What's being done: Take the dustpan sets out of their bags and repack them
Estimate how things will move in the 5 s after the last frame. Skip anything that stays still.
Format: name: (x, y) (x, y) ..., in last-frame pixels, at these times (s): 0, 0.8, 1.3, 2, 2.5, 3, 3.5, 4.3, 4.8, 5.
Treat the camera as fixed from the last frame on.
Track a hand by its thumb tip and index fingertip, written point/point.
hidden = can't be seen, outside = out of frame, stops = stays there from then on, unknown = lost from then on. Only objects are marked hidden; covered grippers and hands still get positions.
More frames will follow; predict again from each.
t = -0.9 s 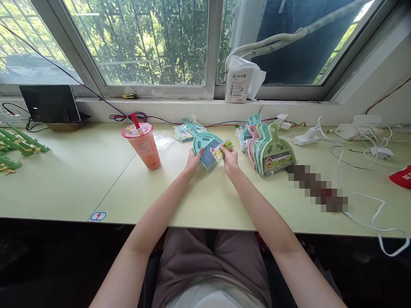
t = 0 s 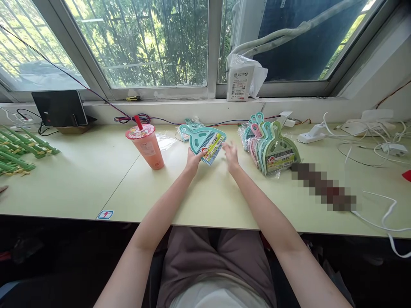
teal dustpan and brush set: (207, 142) (209, 146) (209, 147) (209, 147) (222, 137) (213, 140) (213, 141) (215, 143) (216, 145) (213, 154)
yellow printed label card: (213, 147) (214, 149) (213, 149) (214, 147) (225, 142) (217, 144) (217, 145) (218, 147) (220, 147) (218, 156)
clear plastic bag: (166, 142) (166, 142) (166, 142) (163, 149) (184, 130) (183, 135) (186, 139) (188, 153) (181, 153) (177, 155)
left hand: (209, 151)/(200, 142) (196, 143)/(199, 144) (184, 149)/(181, 147) (179, 151)/(178, 150) (187, 142)/(193, 146) (195, 153)/(198, 149) (195, 151)/(198, 146) (190, 155)/(196, 153) (186, 155)/(191, 149) (183, 152)/(185, 143)
right hand: (223, 144)/(225, 141) (216, 150)/(218, 147) (217, 150)/(219, 147) (216, 150)/(219, 148) (226, 145)/(230, 143) (219, 147)/(223, 144) (218, 146)/(223, 144) (220, 147)/(224, 145) (220, 151)/(224, 148) (219, 157)/(223, 154)

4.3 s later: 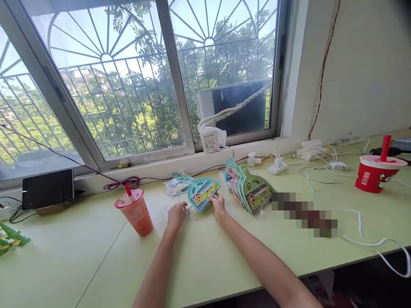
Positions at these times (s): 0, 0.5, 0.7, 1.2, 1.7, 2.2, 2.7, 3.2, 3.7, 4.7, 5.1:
teal dustpan and brush set: (202, 192) (204, 194) (203, 203) (203, 202) (201, 203) (200, 195) (207, 189) (207, 187) (202, 188) stops
yellow printed label card: (206, 195) (208, 195) (208, 204) (208, 203) (203, 205) (204, 198) (211, 194) (211, 191) (207, 193) (207, 195) (207, 197)
clear plastic bag: (177, 209) (172, 209) (169, 212) (169, 203) (188, 191) (191, 184) (200, 181) (201, 180) (195, 181) (197, 183) (201, 186)
left hand: (182, 209)/(188, 206) (178, 210)/(183, 202) (174, 207)/(176, 197) (168, 205)/(165, 197) (190, 198)/(184, 188) (183, 191)/(186, 192) (193, 196)/(198, 192) (204, 201)/(207, 198) (202, 204)/(199, 197) (204, 209)/(204, 200) (199, 202)/(196, 188)
right hand: (208, 195)/(211, 192) (209, 198)/(212, 195) (209, 206)/(212, 202) (211, 205)/(212, 200) (204, 206)/(206, 202) (207, 202)/(209, 197) (214, 197)/(217, 194) (214, 195)/(216, 191) (210, 191)/(215, 187) (211, 191)/(211, 191) (212, 193)/(212, 190)

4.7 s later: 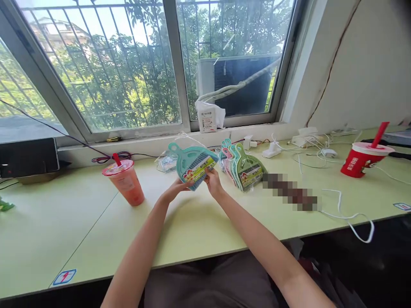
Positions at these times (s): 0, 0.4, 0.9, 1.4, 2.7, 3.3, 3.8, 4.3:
clear plastic bag: (191, 157) (190, 161) (194, 165) (197, 168) (197, 167) (197, 166) (198, 166) hidden
left hand: (195, 183)/(196, 176) (191, 175)/(189, 163) (202, 180)/(195, 168) (200, 177)/(199, 176) (197, 179)/(195, 174) stops
right hand: (204, 167)/(204, 167) (205, 169)/(206, 167) (207, 170)/(207, 169) (207, 170)/(207, 167) (202, 170)/(204, 169) (203, 173)/(206, 169) (201, 174)/(204, 171) (210, 171)/(199, 166)

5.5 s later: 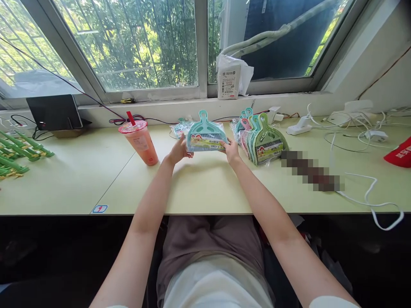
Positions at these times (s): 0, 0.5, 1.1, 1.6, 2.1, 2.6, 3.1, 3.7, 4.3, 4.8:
teal dustpan and brush set: (206, 136) (210, 136) (226, 128) stops
yellow printed label card: (207, 143) (209, 144) (225, 133) (224, 132) (224, 132) hidden hidden hidden hidden hidden
clear plastic bag: (206, 134) (210, 134) (226, 127) stops
teal dustpan: (180, 129) (180, 129) (180, 129) (191, 127) (173, 122) (197, 133) (201, 124) (206, 135) (206, 142) (213, 138)
small teal hand brush: hidden hidden (195, 127) (195, 127) (179, 121) (204, 133) (209, 126) (213, 136) (212, 141) (217, 137)
yellow printed label card: hidden hidden (195, 131) (195, 131) (179, 126) (202, 138) (206, 133) (209, 142) (209, 146) (215, 143)
clear plastic bag: (180, 127) (180, 127) (180, 127) (191, 125) (174, 119) (200, 131) (207, 122) (214, 130) (188, 134) (179, 135)
left hand: (192, 138)/(199, 144) (198, 143)/(193, 144) (212, 130)/(210, 133) (185, 132)/(179, 129) (166, 132)/(162, 127) (190, 147)/(191, 139) (196, 144)/(196, 135) (189, 137)/(193, 136) (173, 139)/(178, 138) (171, 138)/(177, 140)
right hand: (220, 139)/(220, 136) (220, 141)/(222, 136) (216, 151)/(210, 146) (213, 157)/(207, 151) (210, 153)/(203, 151) (217, 134)/(214, 134) (212, 139)/(211, 139) (210, 142)/(212, 141) (214, 147)/(213, 142) (220, 145)/(221, 141)

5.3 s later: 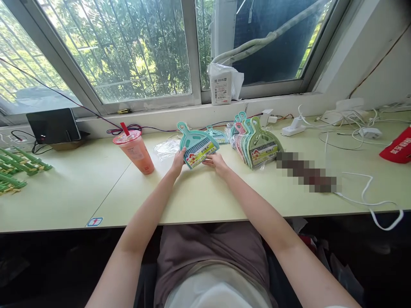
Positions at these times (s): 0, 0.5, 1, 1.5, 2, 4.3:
teal dustpan: (197, 146) (173, 136) (200, 143) (197, 147) (183, 156) (200, 156)
small teal hand brush: (198, 147) (176, 138) (202, 142) (202, 150) (211, 165) (200, 159)
yellow printed label card: (201, 154) (206, 162) (205, 166) (205, 166) hidden hidden
left hand: (185, 145)/(188, 148) (166, 145)/(170, 146) (198, 156)/(197, 147) (194, 150)/(196, 148) (173, 150)/(172, 155) (195, 149)/(195, 150)
right hand: (206, 156)/(206, 152) (208, 153)/(207, 145) (201, 147)/(203, 140) (203, 144)/(206, 145) (203, 151)/(212, 158) unknown

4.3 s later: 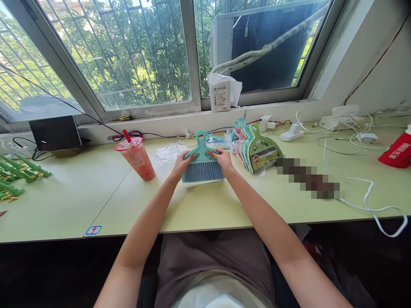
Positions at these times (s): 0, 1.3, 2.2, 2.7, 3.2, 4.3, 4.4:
teal dustpan: (202, 163) (186, 155) (189, 156) (194, 152) (194, 152) (197, 152) (199, 153)
small teal hand brush: (202, 165) (188, 157) (191, 158) (196, 153) (196, 153) (198, 153) (200, 154)
yellow printed label card: hidden (209, 172) (209, 156) (207, 154) (205, 152) (205, 157) (206, 157)
left hand: (197, 155)/(197, 156) (186, 160)/(180, 152) (189, 163)/(183, 156) (192, 154)/(190, 154) (193, 154)/(192, 150) (199, 163)/(195, 152) (200, 163)/(196, 152)

